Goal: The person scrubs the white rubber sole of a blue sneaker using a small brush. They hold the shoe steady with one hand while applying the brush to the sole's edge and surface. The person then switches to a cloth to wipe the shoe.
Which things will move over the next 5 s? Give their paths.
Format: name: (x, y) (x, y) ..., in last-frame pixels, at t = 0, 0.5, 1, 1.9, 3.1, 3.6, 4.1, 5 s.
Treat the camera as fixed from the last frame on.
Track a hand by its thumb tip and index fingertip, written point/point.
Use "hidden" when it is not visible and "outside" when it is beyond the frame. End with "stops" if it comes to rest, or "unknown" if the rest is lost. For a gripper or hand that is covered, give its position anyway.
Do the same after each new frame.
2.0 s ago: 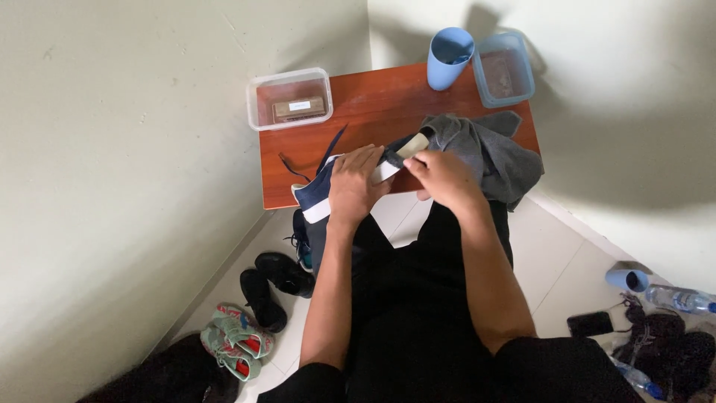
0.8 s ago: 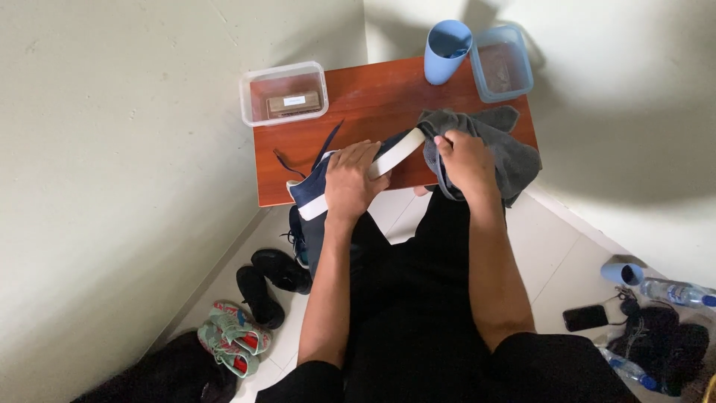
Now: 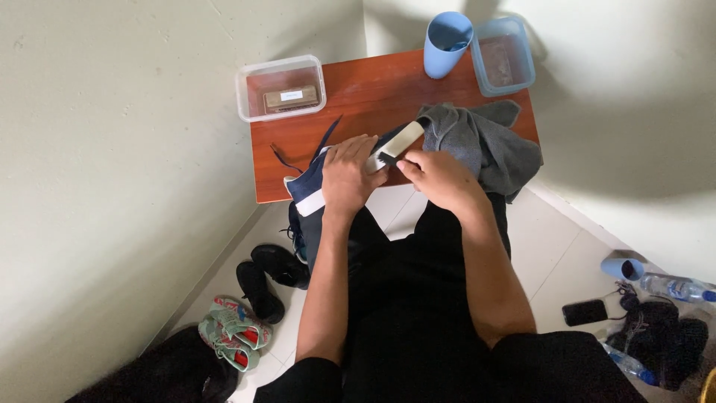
small black brush: (405, 167) (421, 149) (430, 142) (438, 135) (395, 170) (410, 159) (421, 149) (426, 143)
right hand: (401, 161)/(410, 179) (415, 144)/(426, 154) (425, 136)/(434, 153) (432, 132)/(440, 144) (391, 162)/(405, 183) (403, 152)/(409, 167) (415, 143)/(423, 160) (417, 139)/(427, 148)

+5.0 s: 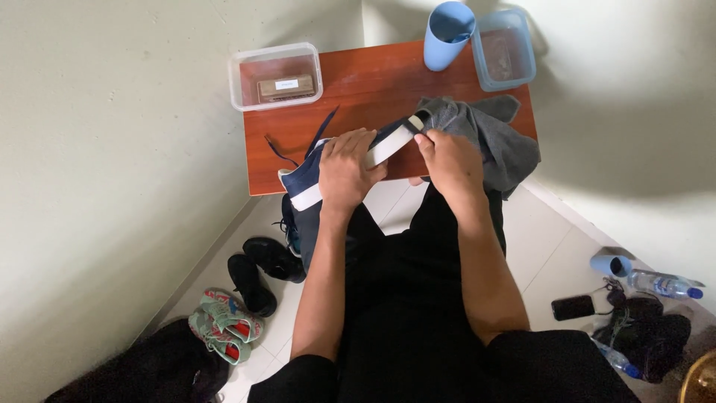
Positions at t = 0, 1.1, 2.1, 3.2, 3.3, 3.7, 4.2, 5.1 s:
blue sneaker with white sole: (351, 161) (350, 163) (348, 161) (354, 145) (354, 144) (349, 141) (344, 143) (359, 129)
small black brush: (425, 139) (401, 156) (420, 144) (443, 132) (441, 134) (429, 132) (434, 120) (497, 68)
left hand: (385, 162)/(373, 133) (389, 162)/(373, 134) (379, 159)/(370, 131) (391, 162)/(388, 107) (393, 155)/(393, 110) (384, 147)/(369, 110) (378, 147)/(365, 116) (391, 136)/(383, 110)
right hand: (417, 135)/(425, 144) (397, 148)/(402, 166) (411, 139)/(415, 155) (435, 123)/(430, 125) (431, 124)/(426, 124) (424, 131)/(420, 126) (438, 118)/(427, 107) (495, 80)/(495, 82)

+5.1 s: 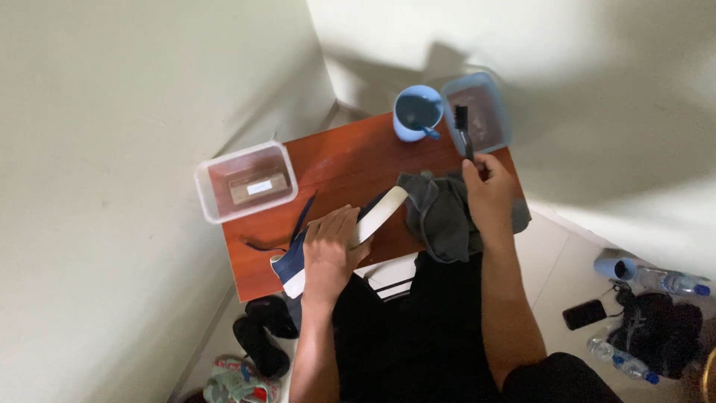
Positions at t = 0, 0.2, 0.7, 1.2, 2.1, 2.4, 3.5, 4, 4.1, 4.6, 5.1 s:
blue sneaker with white sole: (337, 235) (349, 221) (365, 207) (358, 219) (339, 235) (338, 238) (340, 238) (342, 239) (343, 241) (381, 218) (363, 243)
small black brush: (468, 143) (475, 144) (479, 137) (475, 127) stops
gray cloth: (452, 213) (452, 213) (452, 213) (471, 216) (470, 215) (462, 217) (456, 214) (463, 210) (464, 209) (454, 213) (454, 213)
left hand: (372, 235)/(358, 212) (383, 223)/(373, 198) (399, 209)/(391, 182) (391, 220)/(378, 194) (363, 248)/(349, 217) (361, 248)/(348, 215) (357, 246)/(343, 217) (363, 249)/(350, 224) (363, 249)/(351, 225) (387, 241)/(366, 213) (403, 260)/(381, 225)
right hand: (468, 161)/(468, 159) (475, 162)/(484, 146) (482, 152)/(484, 143) (445, 189)/(454, 180) (406, 204)/(400, 190) (383, 223)/(377, 214) (363, 233)/(369, 233) (417, 172)/(418, 173) (418, 174)/(425, 183) (429, 214)/(421, 180) (427, 219)/(420, 205)

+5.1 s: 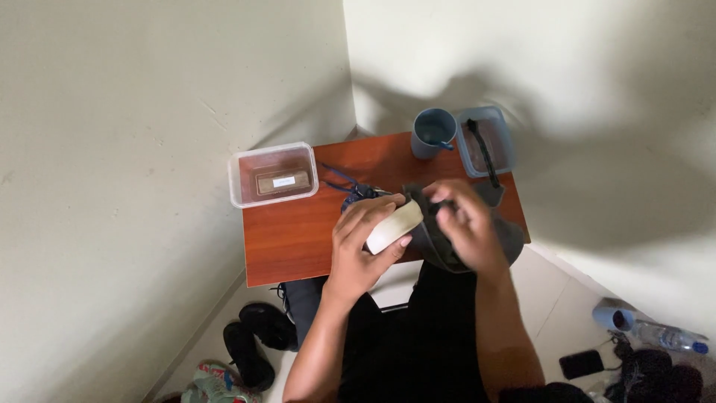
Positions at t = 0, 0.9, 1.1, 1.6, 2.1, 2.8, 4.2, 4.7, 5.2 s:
blue sneaker with white sole: (380, 217) (389, 212) (387, 217) (386, 234) (395, 262) (397, 285) (404, 283) (402, 282) (391, 277)
small black brush: (483, 152) (490, 148) (490, 149) (494, 163) (470, 252) (486, 278) (477, 297) (463, 291) (449, 284)
left hand: (414, 237)/(399, 203) (415, 228)/(403, 197) (413, 233)/(400, 201) (421, 250)/(407, 217) (438, 279)/(430, 250) (442, 299)/(436, 275) (458, 319)/(448, 288) (449, 312)/(441, 283) (431, 306)/(416, 274)
right hand: (437, 212)/(431, 201) (495, 161)/(494, 154) (497, 161)/(495, 150) (500, 177)/(502, 163) (462, 245)/(476, 257) (449, 276)/(480, 272) (439, 296)/(468, 296) (428, 294)/(456, 284) (433, 278)/(445, 280)

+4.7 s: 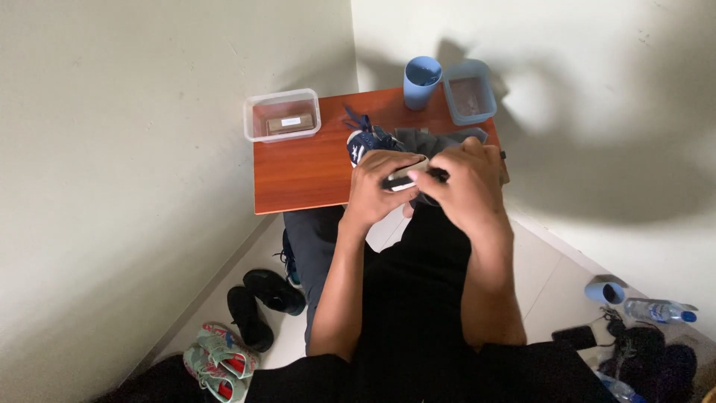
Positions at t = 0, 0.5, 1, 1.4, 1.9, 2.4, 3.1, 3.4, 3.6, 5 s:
small black brush: (439, 172) (426, 166) (445, 160) (462, 171) (465, 169) (459, 179) (454, 164) (440, 164) (452, 158) (435, 169)
left hand: (426, 185)/(419, 160) (409, 174)/(397, 150) (412, 180)/(400, 152) (436, 199)/(428, 173) (427, 187)/(419, 158) (438, 185)/(431, 157) (418, 179)/(407, 153) (419, 183)/(407, 156) (414, 185)/(401, 158) (406, 179)/(394, 156)
right hand: (409, 174)/(433, 171) (412, 157)/(424, 168) (428, 158)/(444, 166) (434, 168)/(454, 174) (437, 171)/(458, 170) (429, 184)/(448, 178) (435, 166)/(450, 163) (423, 163)/(437, 164) (436, 153)/(446, 159) (413, 164)/(422, 169)

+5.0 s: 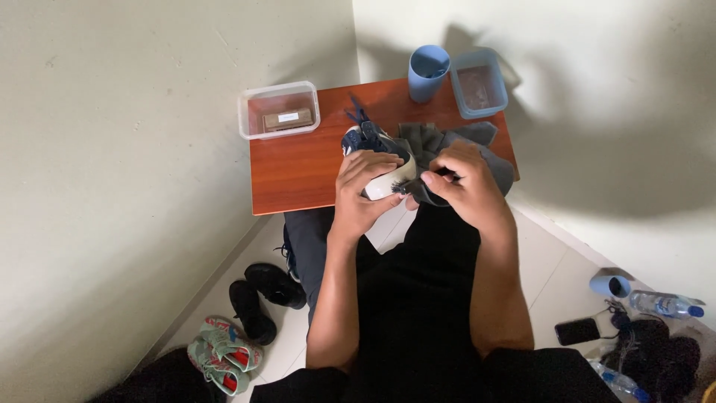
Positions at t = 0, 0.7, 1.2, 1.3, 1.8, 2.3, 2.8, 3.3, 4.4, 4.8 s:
small black brush: (443, 178) (456, 170) (445, 173) (446, 172) (460, 164) (458, 167) (450, 177) (454, 172) (444, 172) (449, 175)
right hand: (420, 173)/(429, 177) (434, 167)/(446, 171) (424, 169)/(434, 176) (426, 167)/(436, 173) (441, 161)/(448, 164) (438, 167)/(443, 176) (425, 173)/(441, 177) (434, 168)/(449, 174) (424, 169)/(434, 177) (430, 169)/(441, 175)

